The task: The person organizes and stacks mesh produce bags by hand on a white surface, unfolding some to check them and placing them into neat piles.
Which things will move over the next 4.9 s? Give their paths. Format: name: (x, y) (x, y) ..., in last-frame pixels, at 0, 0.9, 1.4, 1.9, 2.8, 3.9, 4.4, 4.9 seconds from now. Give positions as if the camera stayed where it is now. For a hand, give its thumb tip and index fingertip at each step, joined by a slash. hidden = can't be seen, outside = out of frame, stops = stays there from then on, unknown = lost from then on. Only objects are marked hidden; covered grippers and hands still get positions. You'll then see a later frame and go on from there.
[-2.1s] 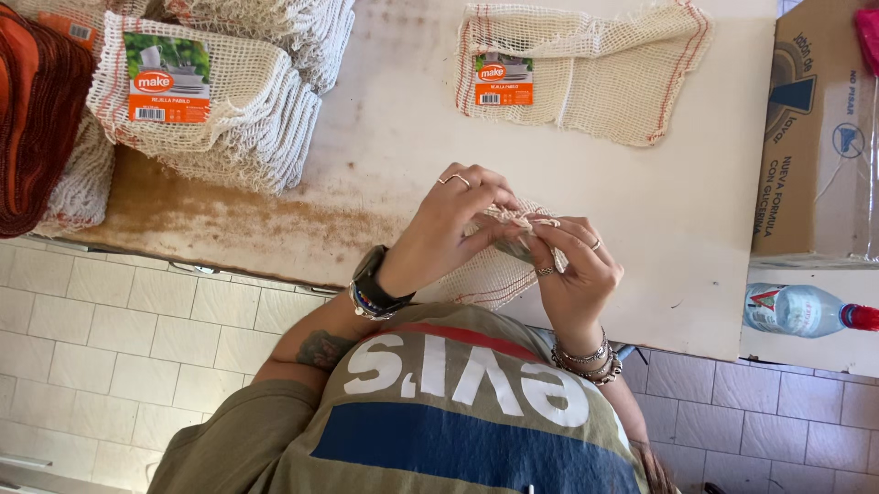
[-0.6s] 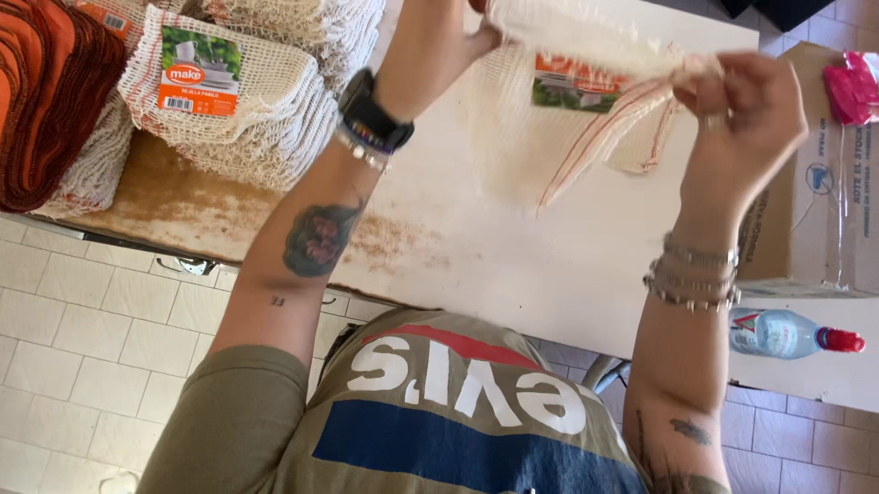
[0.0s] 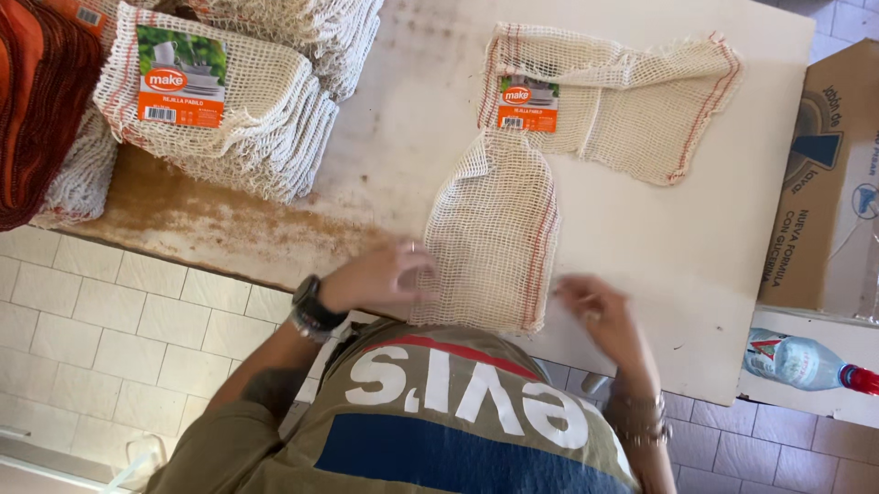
labeled cream mesh cloth: (492, 233) (494, 215) (496, 218) (496, 207) (488, 259) (431, 286) (380, 243) (405, 246)
left hand: (436, 299)/(436, 276) (473, 233)/(483, 158) (474, 132)/(466, 125) (457, 119)/(460, 107) (430, 302)/(423, 292) (365, 243)/(363, 223) (354, 332)/(358, 324) (355, 227)/(361, 218)
right hand: (562, 300)/(555, 287) (548, 181)/(560, 156) (553, 160)/(571, 155) (542, 153)/(569, 144) (522, 297)/(529, 303) (497, 281)/(514, 246) (490, 211)/(502, 193) (445, 261)/(467, 252)

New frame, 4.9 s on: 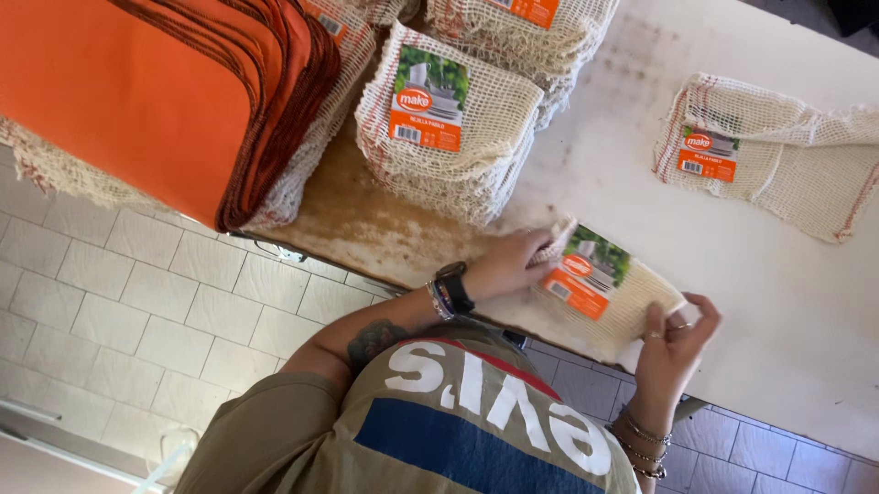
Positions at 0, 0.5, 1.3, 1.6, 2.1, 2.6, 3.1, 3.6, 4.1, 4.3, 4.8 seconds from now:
labeled cream mesh cloth: (604, 284) (457, 96) (459, 107) stops
labeled cream mesh cloth: (769, 151) (769, 151) (769, 151) (767, 153) (812, 189) (771, 306) (792, 332) (784, 342) outside outside (813, 239)
left hand: (555, 261)/(547, 250) (398, 97)/(378, 53) (587, 243)/(592, 231) (641, 192)/(659, 173) (721, 154)/(717, 162) (803, 240)/(805, 238) outside (829, 354)/(850, 293) outside outside outside
right hand: (654, 305)/(683, 299) (495, 142)/(529, 72) (661, 264)/(672, 241) (792, 263)/(815, 234) outside outside outside outside outside outside outside

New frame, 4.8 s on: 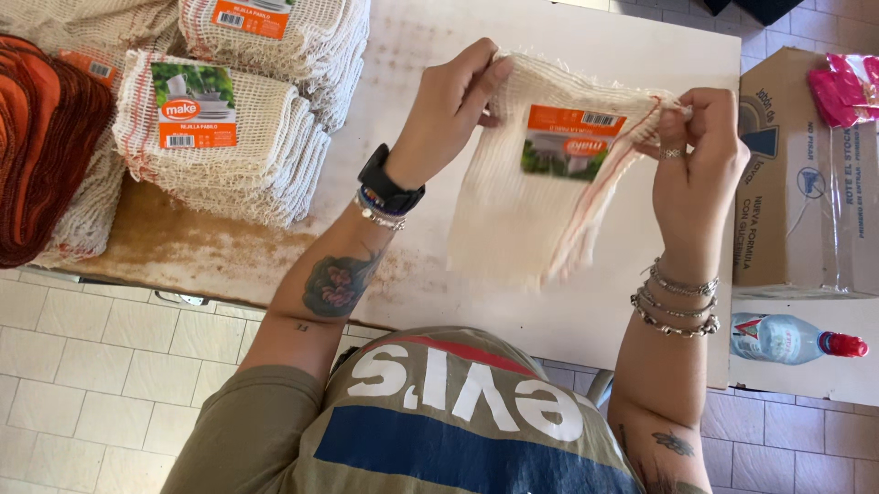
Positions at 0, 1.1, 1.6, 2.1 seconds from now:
labeled cream mesh cloth: (549, 172) (485, 182) (489, 157) (486, 158)
left hand: (505, 69)/(482, 93) (478, 107)/(475, 107) (474, 132)/(493, 134) (441, 99)/(437, 78)
right hand: (682, 116)/(679, 116) (530, 158)/(537, 136) (542, 188)/(514, 159) (546, 126)/(566, 110)

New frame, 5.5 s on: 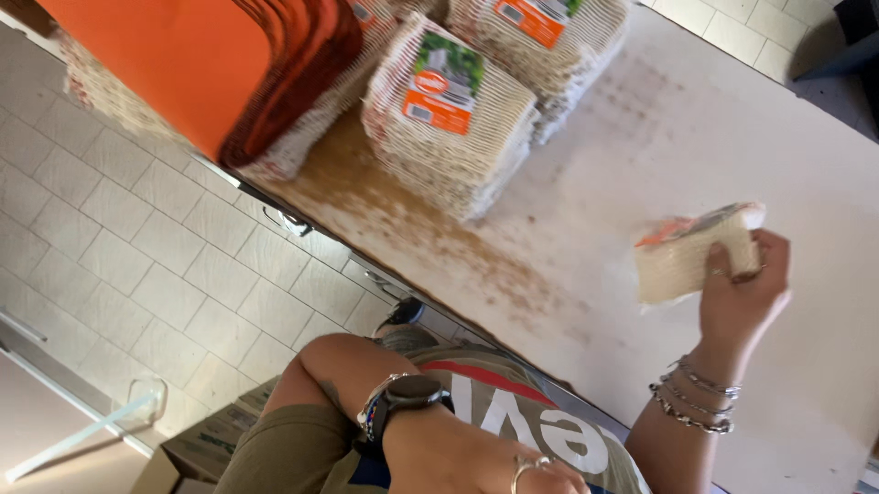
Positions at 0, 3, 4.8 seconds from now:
labeled cream mesh cloth: (694, 254) (452, 86) (452, 86)
right hand: (721, 249)/(744, 239) (735, 454)/(686, 377) outside

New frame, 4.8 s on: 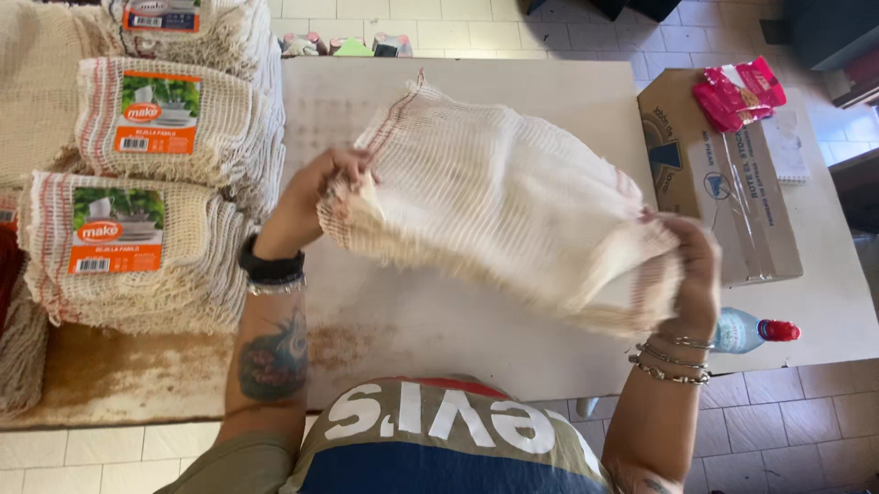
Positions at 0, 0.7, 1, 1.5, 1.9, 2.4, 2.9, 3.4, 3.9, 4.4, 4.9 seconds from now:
bunch of cream mesh cloths: (501, 206) (477, 237) (466, 249) (466, 270) stops
plain red-striped mesh cloth: hidden (477, 234) (465, 245) (469, 268) (469, 261) (497, 216) (462, 316) (454, 306) (453, 295) (467, 294) (476, 290)
left hand: (370, 209)/(357, 187) (384, 224)/(389, 207) (459, 346)/(452, 323) (399, 377)/(399, 355) (397, 340)/(379, 340) (402, 193)/(392, 201) (384, 422)/(393, 407) (422, 212)/(414, 200) (406, 206)/(403, 194) (383, 348)/(390, 347) (386, 358)/(376, 347)
right hand: (653, 245)/(654, 222) (486, 377)/(490, 341) (487, 364)/(486, 336) (506, 390)/(511, 377) (519, 374)/(523, 371) (623, 237)/(623, 235) (568, 425)/(554, 412) (506, 258)/(509, 238) (501, 262)/(538, 204) (530, 438)/(519, 413) (547, 390)/(539, 376)

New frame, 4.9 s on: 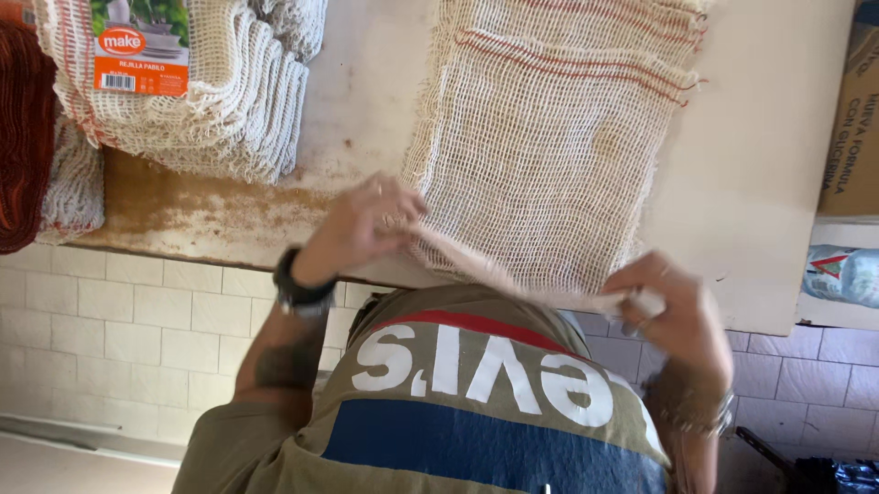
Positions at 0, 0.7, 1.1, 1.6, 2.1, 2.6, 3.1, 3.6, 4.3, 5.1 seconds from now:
plain red-striped mesh cloth: (549, 172) (549, 122) (556, 127) (568, 102) (556, 218) (545, 236) (560, 122) (505, 163) (504, 183) (507, 196)
left hand: (427, 235)/(418, 222) (456, 50)/(474, 16) (452, 161)/(451, 130) (486, 78)/(476, 34) (544, 190)/(606, 157) (539, 249)/(589, 227) (475, 145)/(467, 73) (483, 158)/(485, 114) (465, 161)/(458, 130) (446, 266)/(462, 207)
right hand: (610, 303)/(604, 286) (660, 85)/(695, 59) (610, 230)/(627, 195) (675, 149)/(687, 139) (578, 160)/(611, 159) (565, 231)/(558, 177) (542, 141)/(582, 114) (579, 138)/(599, 128) (582, 197)/(585, 180) (543, 215)/(503, 207)

